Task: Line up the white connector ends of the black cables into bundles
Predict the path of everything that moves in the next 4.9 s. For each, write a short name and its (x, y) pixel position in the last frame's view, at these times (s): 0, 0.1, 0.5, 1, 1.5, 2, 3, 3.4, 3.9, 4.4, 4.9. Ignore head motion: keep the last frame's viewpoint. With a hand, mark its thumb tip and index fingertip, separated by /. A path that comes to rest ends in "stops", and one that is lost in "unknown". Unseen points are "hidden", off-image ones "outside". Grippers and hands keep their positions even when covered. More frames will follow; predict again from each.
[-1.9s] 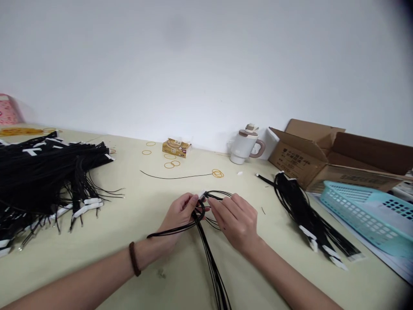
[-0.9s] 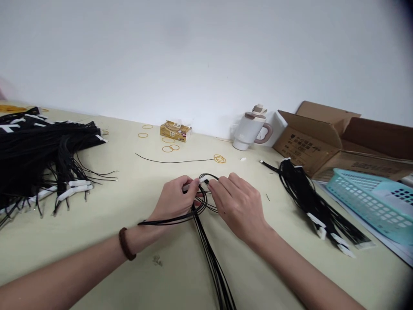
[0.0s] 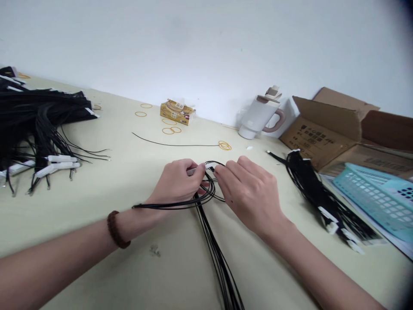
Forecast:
looped black cable bundle with white connector: (202, 195) (202, 195) (202, 195) (202, 196) (203, 198) (203, 197) (188, 167) (191, 166) (200, 174) (202, 174) (205, 176)
left hand: (209, 164)/(201, 181) (209, 164)/(201, 181) (207, 165)/(200, 182) (208, 166)/(201, 182) (208, 166)/(202, 182) (209, 167)/(202, 184) (197, 156)/(202, 160) (197, 156)/(200, 162) (205, 162)/(209, 166) stops
right hand: (221, 173)/(222, 181) (221, 174)/(222, 181) (224, 173)/(223, 182) (224, 174)/(223, 181) (222, 174)/(222, 180) (219, 173)/(218, 175) (245, 155)/(245, 145) (233, 171)/(225, 164) (210, 182)/(203, 179) (210, 179)/(205, 177) (212, 178)/(208, 179)

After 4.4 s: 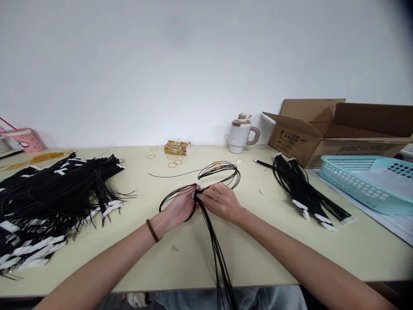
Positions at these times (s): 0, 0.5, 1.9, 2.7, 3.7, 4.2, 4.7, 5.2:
right hand: (202, 197)/(199, 196) (203, 196)/(202, 197) (233, 173)/(229, 169) (214, 190)/(212, 189) (212, 191)/(208, 190) (211, 189)/(207, 192) (204, 204)/(198, 204) (204, 203)/(198, 201)

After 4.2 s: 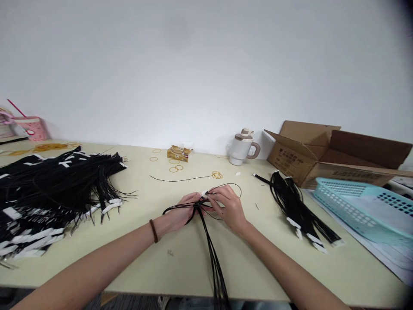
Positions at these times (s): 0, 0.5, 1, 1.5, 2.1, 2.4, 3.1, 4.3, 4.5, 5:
looped black cable bundle with white connector: (199, 204) (198, 200) (197, 201) (195, 201) (193, 199) (192, 197) (193, 200) (202, 205) (194, 199) (196, 198)
left hand: (203, 196)/(206, 201) (201, 194)/(201, 197) (202, 193)/(202, 196) (199, 192)/(201, 195) (199, 191)/(199, 194) (195, 188)/(196, 192) (194, 187)/(196, 191) (203, 193)/(204, 200) (199, 189)/(203, 192) (202, 192)/(202, 195)
right hand: (211, 197)/(208, 200) (203, 211)/(197, 211) (203, 210)/(197, 208) (235, 177)/(230, 182) (213, 197)/(212, 200) (215, 198)/(216, 203) (216, 197)/(219, 205) (211, 196)/(207, 198) (215, 194)/(212, 190) (229, 185)/(229, 181)

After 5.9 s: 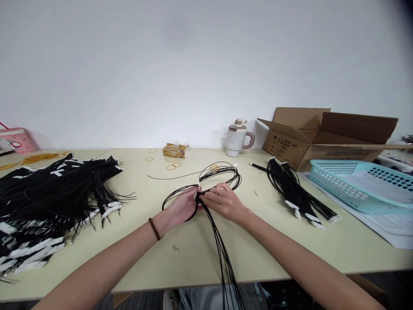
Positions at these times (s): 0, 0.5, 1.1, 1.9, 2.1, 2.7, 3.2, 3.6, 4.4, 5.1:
right hand: (206, 199)/(202, 199) (206, 196)/(201, 195) (227, 179)/(223, 177) (217, 189)/(215, 190) (216, 189)/(215, 191) (216, 190)/(214, 189) (211, 194)/(209, 191) (211, 193)/(209, 191) (204, 205)/(199, 205) (204, 204)/(198, 203)

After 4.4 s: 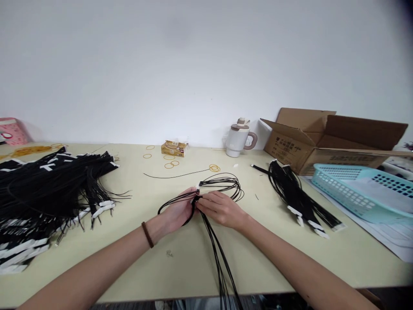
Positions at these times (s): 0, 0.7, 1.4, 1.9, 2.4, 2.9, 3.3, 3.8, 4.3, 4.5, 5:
looped black cable bundle with white connector: (197, 197) (195, 197) (188, 193) (194, 198) (195, 199) (196, 200) (196, 200) (197, 201) (202, 203) (200, 202) (192, 193)
right hand: (202, 209)/(197, 208) (202, 208)/(196, 206) (245, 168)/(242, 160) (214, 190)/(213, 194) (212, 192)/(213, 198) (211, 192)/(213, 200) (211, 193)/(212, 202) (210, 192)/(213, 202) (212, 193)/(208, 196) (210, 192)/(207, 194) (231, 175)/(233, 173)

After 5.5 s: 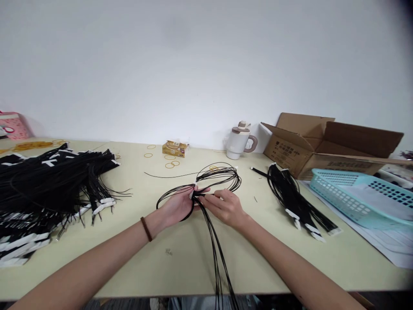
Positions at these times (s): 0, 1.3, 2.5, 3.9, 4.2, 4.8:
looped black cable bundle with white connector: (195, 195) (190, 191) (196, 199) (198, 202) stops
left hand: (195, 187)/(198, 191) (192, 185)/(193, 186) (198, 187)/(202, 192) (201, 189)/(202, 198) stops
right hand: (206, 202)/(198, 203) (258, 161)/(253, 160) (215, 195)/(215, 195) (210, 198)/(210, 198) stops

